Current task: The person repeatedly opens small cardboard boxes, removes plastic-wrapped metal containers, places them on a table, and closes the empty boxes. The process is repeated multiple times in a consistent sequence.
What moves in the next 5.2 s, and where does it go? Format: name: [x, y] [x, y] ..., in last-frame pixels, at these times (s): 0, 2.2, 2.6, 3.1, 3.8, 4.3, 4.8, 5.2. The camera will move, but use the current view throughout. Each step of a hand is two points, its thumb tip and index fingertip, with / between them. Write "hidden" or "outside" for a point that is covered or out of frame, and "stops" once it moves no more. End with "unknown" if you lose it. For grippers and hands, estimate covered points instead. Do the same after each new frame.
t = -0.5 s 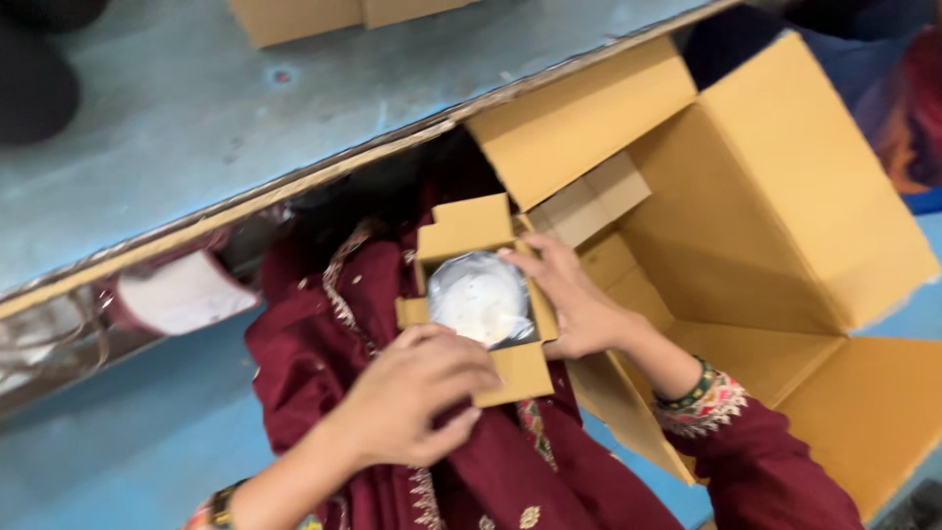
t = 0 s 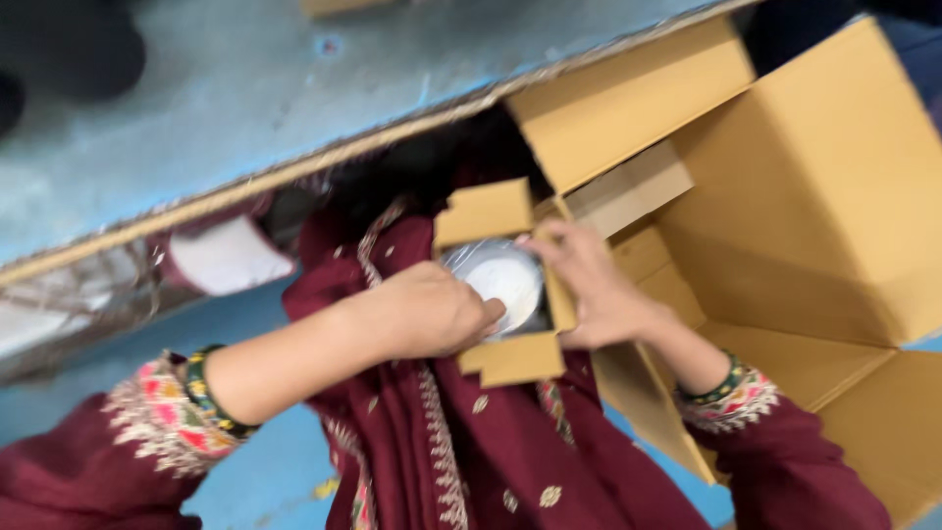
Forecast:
small cardboard box: [500, 287] [523, 274] [517, 279] [538, 295] [527, 274] [551, 291] [537, 295] [540, 301]
black cylindrical metal container: [500, 290] hidden [206, 91] stops
left hand: [483, 338]/[472, 324] [345, 134]/[285, 35] [499, 293]/[482, 190] [519, 372]/[504, 269] [496, 284]/[496, 273] [508, 286]/[501, 268] [517, 277]/[511, 258] [517, 280]/[524, 263]
right hand: [545, 343]/[525, 242] [553, 335]/[551, 270] [558, 337]/[554, 272] [606, 331]/[597, 216] [794, 209]/[729, 196] [536, 321]/[541, 280] [519, 347]/[491, 203] [536, 353]/[493, 219]

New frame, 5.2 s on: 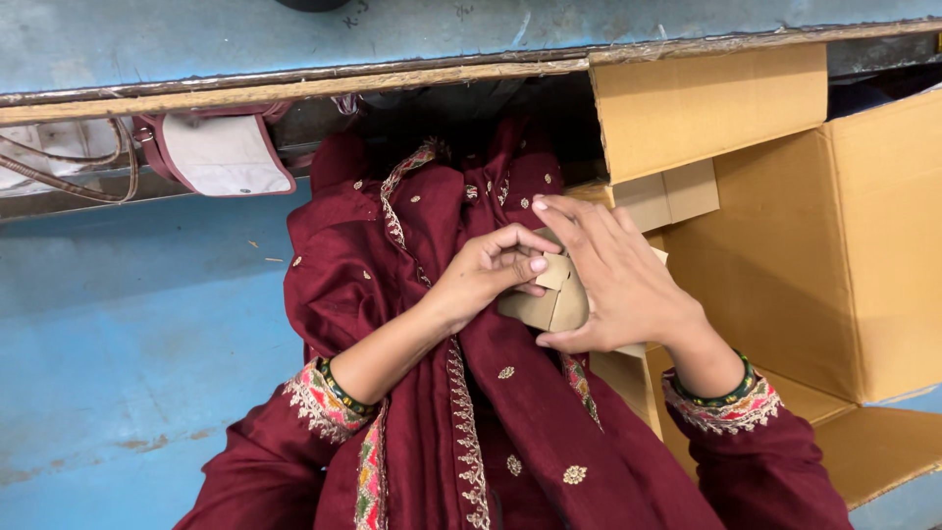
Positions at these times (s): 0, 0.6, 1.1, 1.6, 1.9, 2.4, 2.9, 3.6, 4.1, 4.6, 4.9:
small cardboard box: [559, 291] outside outside stops
black cylindrical metal container: [313, 4] [313, 4] [313, 4] outside outside [505, 263] [510, 263] [533, 277] [519, 280] [525, 263] [545, 273]
flat metal strip with pins: hidden hidden hidden hidden hidden hidden hidden hidden hidden [324, 224] [438, 334]
left hand: [540, 266]/[549, 250] [302, 109]/[300, 86] [237, 130]/[254, 152] [345, 190]/[331, 184] [349, 185]/[344, 170] [438, 280]/[429, 246] [439, 286]/[434, 259] outside outside [285, 171]/[302, 161] [432, 315]/[465, 288]
right hand: [546, 341]/[545, 202] outside outside outside [343, 58]/outside [578, 265]/[559, 231] [585, 254]/[558, 232] [593, 265]/[565, 248] [589, 266]/[554, 249] [599, 256]/[553, 230] [622, 272]/[581, 238]

